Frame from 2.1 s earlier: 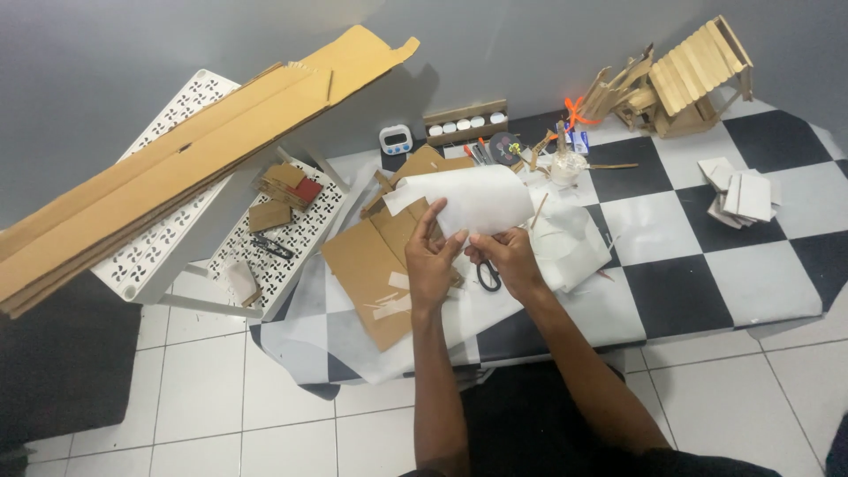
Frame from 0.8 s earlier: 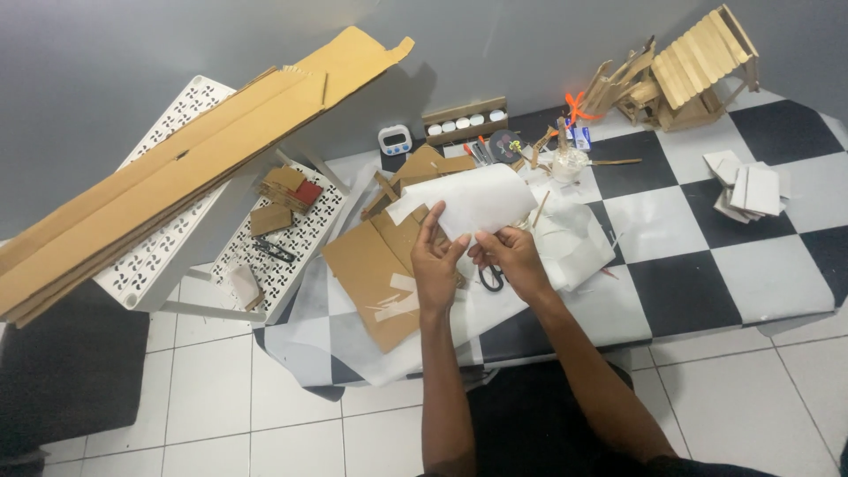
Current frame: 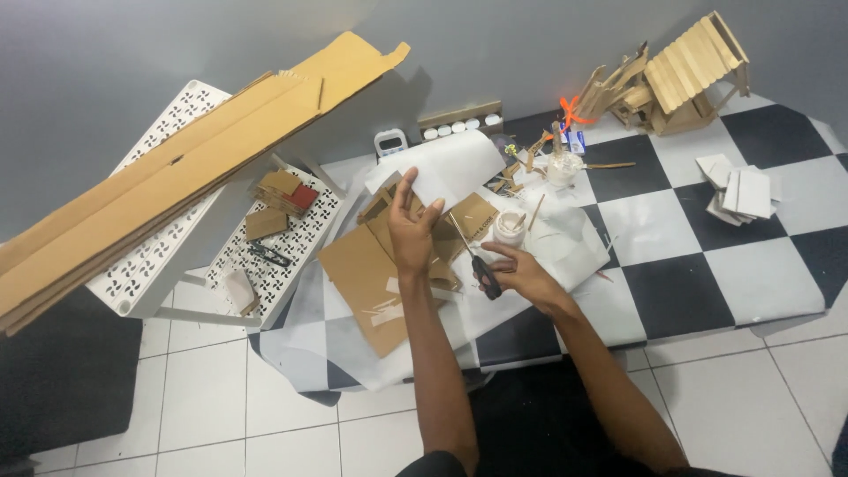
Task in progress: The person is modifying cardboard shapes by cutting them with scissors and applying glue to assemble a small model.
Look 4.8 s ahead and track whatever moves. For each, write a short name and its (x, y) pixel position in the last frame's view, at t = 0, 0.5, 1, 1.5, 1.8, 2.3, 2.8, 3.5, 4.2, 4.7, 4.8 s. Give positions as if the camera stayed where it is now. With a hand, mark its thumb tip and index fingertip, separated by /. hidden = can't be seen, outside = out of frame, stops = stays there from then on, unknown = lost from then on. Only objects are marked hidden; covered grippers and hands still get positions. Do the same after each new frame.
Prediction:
black-handled scissors: (474, 258) (490, 265) (484, 260) (486, 256) (487, 256) (487, 256) (486, 254) (484, 252) (482, 246) stops
white paper sheet: (444, 164) (435, 174) (445, 183) (445, 185) (447, 184) (445, 183) (445, 185) (450, 188) (454, 190) stops
left hand: (440, 203)/(411, 170) (436, 212)/(403, 181) (446, 226)/(417, 194) (449, 228)/(421, 195) (450, 227)/(423, 194) (452, 227)/(426, 195) (453, 227)/(425, 195) (457, 232)/(430, 199) (462, 234)/(437, 199) (468, 238)/(446, 201) (466, 238)/(445, 203)
right hand: (483, 280)/(483, 246) (486, 298)/(490, 261) (486, 289)/(485, 260) (489, 285)/(487, 260) (489, 284)/(486, 258) (489, 284)/(489, 260) (491, 287)/(490, 262) (489, 286)/(488, 260) (485, 277)/(485, 252) stops

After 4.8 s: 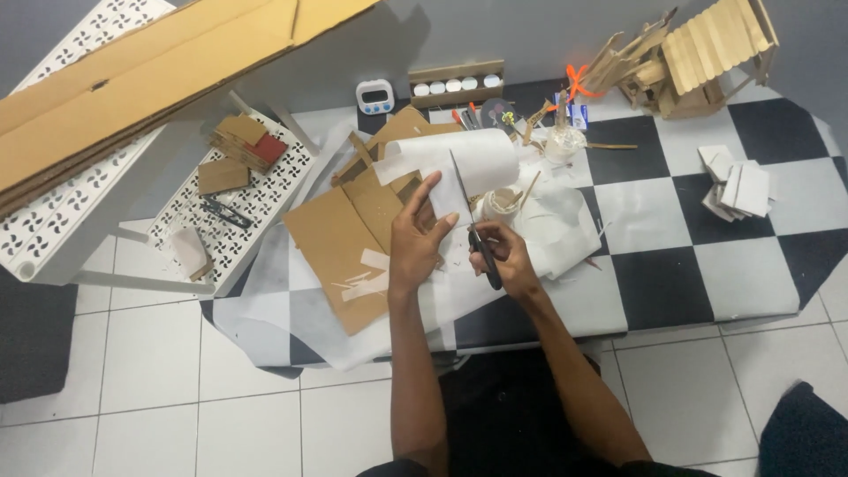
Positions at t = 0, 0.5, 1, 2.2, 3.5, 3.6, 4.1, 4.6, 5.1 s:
black-handled scissors: (473, 225) (469, 222) (457, 215) (533, 198) (542, 204) (538, 205) (528, 217) (529, 215) (486, 223)
white paper sheet: (452, 159) (446, 158) (427, 166) (448, 120) (508, 186) (508, 200) (520, 227) (530, 229) (494, 194)
paper-covered cardboard rectangle: (449, 199) (450, 199) (445, 193) (428, 184) (447, 215) (446, 215) (448, 227) (448, 227) (424, 202)
left hand: (457, 221)/(436, 177) (458, 220)/(441, 179) (453, 220)/(436, 173) (428, 212)/(423, 158) (429, 234)/(443, 188) (427, 236)/(441, 190) (431, 245)/(449, 200) (429, 247)/(448, 199) (424, 230)/(421, 176)
right hand: (470, 257)/(472, 230) (467, 258)/(471, 234) (462, 252)/(465, 225) (548, 229)/(537, 210) (539, 229)/(530, 210) (539, 230)/(527, 209) (527, 235)/(514, 215) (526, 238)/(515, 216) (481, 244)/(472, 217)

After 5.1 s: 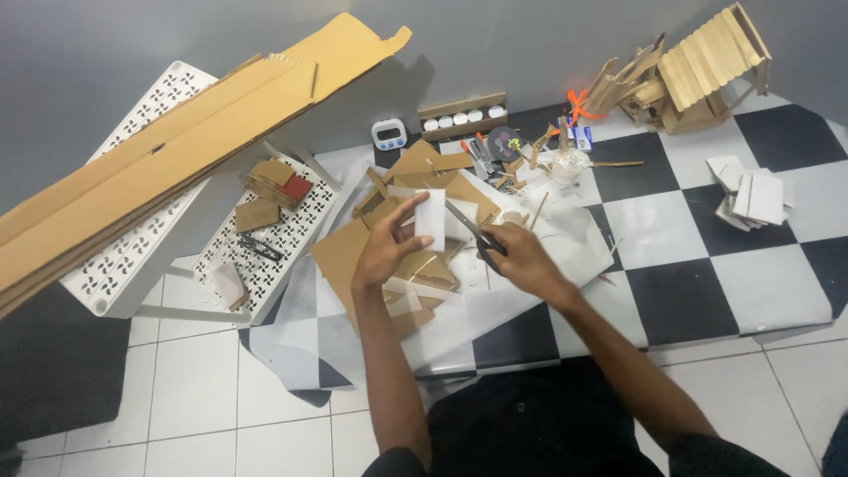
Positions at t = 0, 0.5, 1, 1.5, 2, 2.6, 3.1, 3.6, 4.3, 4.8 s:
black-handled scissors: (477, 235) (456, 234) (469, 244) stops
paper-covered cardboard rectangle: (429, 219) (425, 217) (447, 221) (418, 152) (463, 172) (467, 201) (466, 207) (485, 190) (489, 199) (461, 205)
wooden glue stick: (539, 211) (539, 211) (539, 211) (568, 201) (519, 203) (524, 213) (539, 202) (551, 173) (533, 185) (506, 188)
left hand: (430, 245)/(425, 195) (440, 237)/(412, 205) (457, 248)/(440, 224) (442, 174)/(407, 137) (484, 194)/(451, 159) (483, 231)/(452, 193) (473, 220)/(453, 195) (493, 211)/(476, 198) (490, 213)/(478, 198) (462, 222)/(449, 207)
right hand: (487, 256)/(477, 231) (462, 253)/(463, 239) (467, 239)/(467, 233) (572, 203)/(573, 195) (523, 205)/(523, 199) (511, 206)/(514, 207) (557, 191)/(560, 196) (584, 198)/(582, 193) (565, 197)/(570, 188) (533, 198)/(537, 188)

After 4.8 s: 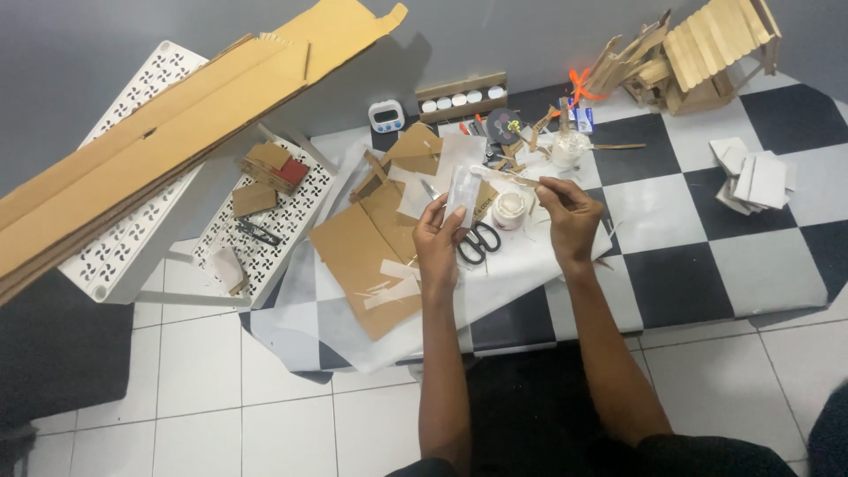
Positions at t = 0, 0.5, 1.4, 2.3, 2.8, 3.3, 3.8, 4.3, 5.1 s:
paper-covered cardboard rectangle: (462, 195) (459, 195) (443, 188) (462, 183) (478, 185) (478, 186) (478, 192) (475, 191) (473, 187)
wooden glue stick: (509, 178) (502, 179) (517, 198) (551, 179) (518, 178) (502, 189) (517, 180) (522, 175) (504, 192)
left hand: (463, 212)/(450, 196) (458, 213)/(446, 198) (443, 206)/(423, 197) (459, 207)/(447, 197) (471, 210)/(461, 195) (469, 213)/(458, 196) stops
right hand: (537, 188)/(541, 178) (533, 191)/(533, 183) (521, 197)/(520, 196) (597, 183)/(589, 185) (552, 186)/(551, 180) (532, 201)/(533, 196) (545, 196)/(546, 194) (548, 194)/(550, 192) (534, 206)/(534, 201)

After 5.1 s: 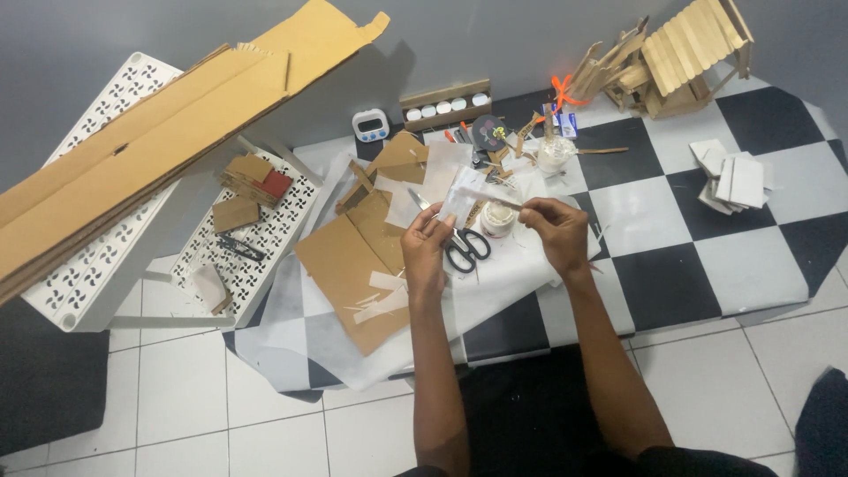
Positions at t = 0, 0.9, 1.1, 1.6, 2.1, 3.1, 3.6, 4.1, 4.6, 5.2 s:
paper-covered cardboard rectangle: (461, 195) (473, 207) (470, 208) (442, 203) (438, 203) (454, 199) (452, 195) (462, 197) (470, 202) (458, 199)
wooden glue stick: (492, 199) (505, 194) (532, 173) (496, 208) (523, 201) (492, 200) (488, 205) (504, 185) stops
left hand: (454, 222)/(443, 207) (460, 226)/(451, 211) (454, 228)/(445, 214) (430, 226)/(419, 214) (429, 224)/(419, 213) (448, 227)/(435, 213) (445, 225)/(433, 215) (451, 228)/(439, 217) (456, 231)/(444, 220) (447, 229)/(435, 218)
right hand: (522, 213)/(522, 208) (536, 194)/(533, 191) (568, 181)/(563, 178) (502, 205)/(498, 202) (542, 194)/(541, 196) (526, 209)/(525, 203) (515, 219)/(512, 214) (533, 201)/(530, 199) stops

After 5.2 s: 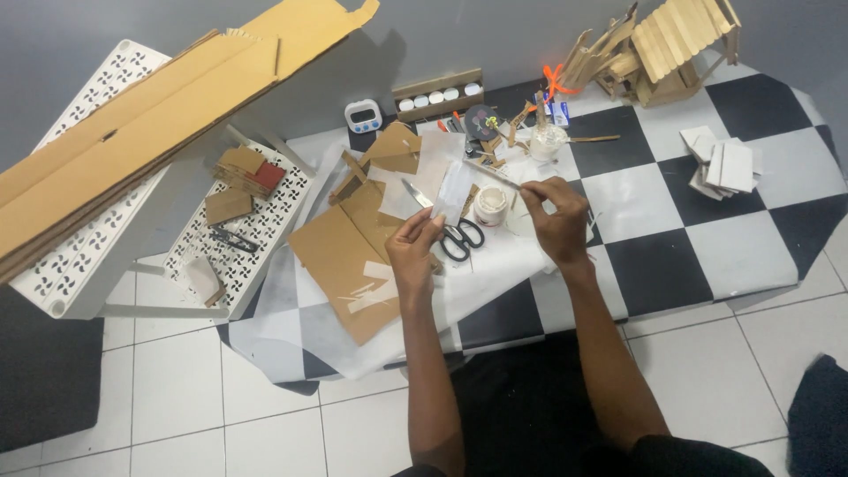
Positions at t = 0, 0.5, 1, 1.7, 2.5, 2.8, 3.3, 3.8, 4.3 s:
wooden glue stick: (494, 175) (484, 184) (464, 206) (469, 197) (480, 188) (476, 191) (486, 191) (480, 180) (468, 183)
left hand: (442, 222)/(431, 211) (445, 222)/(434, 211) (436, 218)/(425, 207) (439, 220)/(428, 208) (437, 219)/(425, 209) (433, 219)/(408, 200) stops
right hand: (524, 186)/(522, 187) (515, 192)/(514, 193) (494, 212)/(492, 210) (496, 203)/(494, 202) (510, 195)/(509, 197) (507, 198)/(503, 198) (510, 201)/(505, 200) (510, 188)/(505, 188) (499, 188)/(499, 188)

